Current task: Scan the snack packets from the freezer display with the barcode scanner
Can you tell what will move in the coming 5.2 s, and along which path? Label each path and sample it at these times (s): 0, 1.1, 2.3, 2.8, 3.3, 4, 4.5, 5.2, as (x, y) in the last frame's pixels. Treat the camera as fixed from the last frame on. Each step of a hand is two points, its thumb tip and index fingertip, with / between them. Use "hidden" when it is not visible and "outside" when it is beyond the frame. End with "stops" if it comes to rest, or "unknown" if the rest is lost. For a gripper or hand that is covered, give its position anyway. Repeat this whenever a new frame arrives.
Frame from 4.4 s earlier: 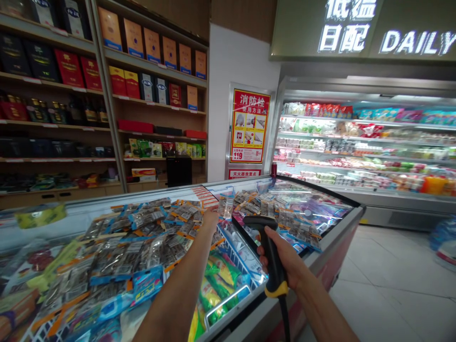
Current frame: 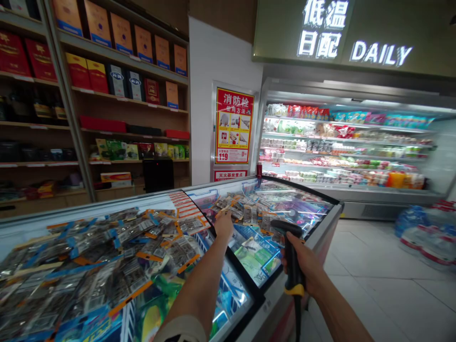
black and yellow barcode scanner: (291, 254) (274, 258) (285, 259) (283, 260) (279, 265) (272, 283) (267, 289) (263, 274)
clear snack packet with orange trim: hidden hidden (231, 229) (219, 210) (219, 210) (210, 222) (206, 220) (205, 220)
left hand: (229, 220)/(232, 214) (194, 229)/(191, 230) (231, 241)/(226, 232) (222, 219)/(219, 212) (217, 225)/(216, 211) (203, 212)/(204, 204) (199, 210)/(199, 202) (199, 209)/(199, 201)
right hand: (286, 234)/(282, 242) (269, 236)/(267, 244) (278, 236)/(277, 246) (277, 237)/(274, 245) (272, 240)/(268, 249) (262, 255)/(257, 263) (257, 258)/(251, 269) (254, 241)/(248, 256)

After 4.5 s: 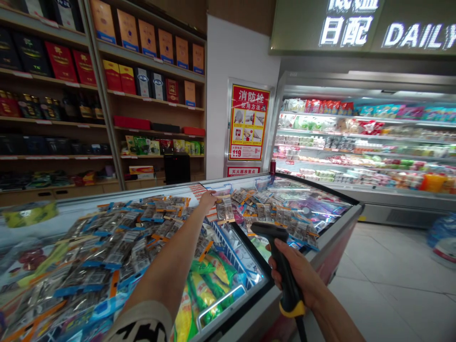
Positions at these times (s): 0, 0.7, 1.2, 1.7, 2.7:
black and yellow barcode scanner: (282, 264) (279, 251) (280, 250) (282, 242) (305, 247)
clear snack packet with orange trim: (224, 209) (223, 209) (224, 208) (232, 214) (251, 225)
right hand: (274, 239)/(268, 248) (272, 224)/(266, 237) (271, 223)/(267, 237) (274, 220)/(271, 230) (299, 227)/(295, 235)

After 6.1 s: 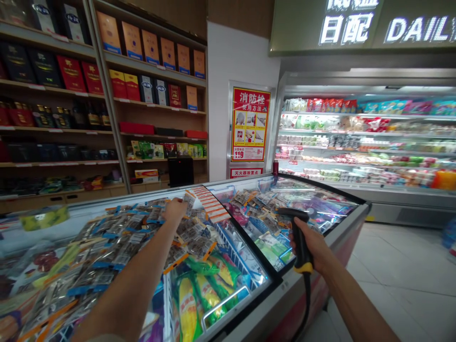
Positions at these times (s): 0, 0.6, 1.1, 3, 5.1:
black and yellow barcode scanner: (299, 238) (314, 241) (319, 251) (289, 238) (291, 242)
small clear snack packet: (188, 200) (243, 212) hidden hidden hidden
left hand: (186, 204)/(184, 203) (244, 210)/(240, 206) (263, 222)/(256, 213) (191, 207)/(192, 203) unknown
right hand: (292, 219)/(290, 227) (308, 224)/(305, 231) (312, 228)/(307, 236) (283, 218)/(279, 226) (285, 222)/(280, 229)

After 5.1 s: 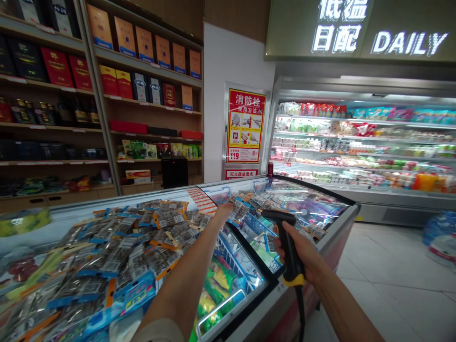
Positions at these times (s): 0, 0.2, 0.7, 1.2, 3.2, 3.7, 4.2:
black and yellow barcode scanner: (287, 244) (286, 246) (285, 249) (285, 251) hidden hidden (233, 250)
clear snack packet with blue trim: hidden (233, 224) (240, 235) (232, 209) (209, 204) (200, 204) (189, 204)

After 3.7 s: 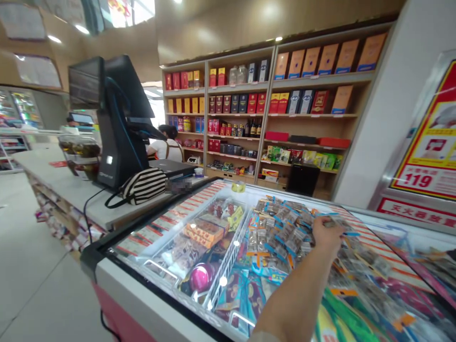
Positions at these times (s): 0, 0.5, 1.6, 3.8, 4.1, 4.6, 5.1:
clear snack packet with blue trim: (391, 235) (373, 227) (420, 251) (433, 246) (414, 246) (420, 246) (412, 240)

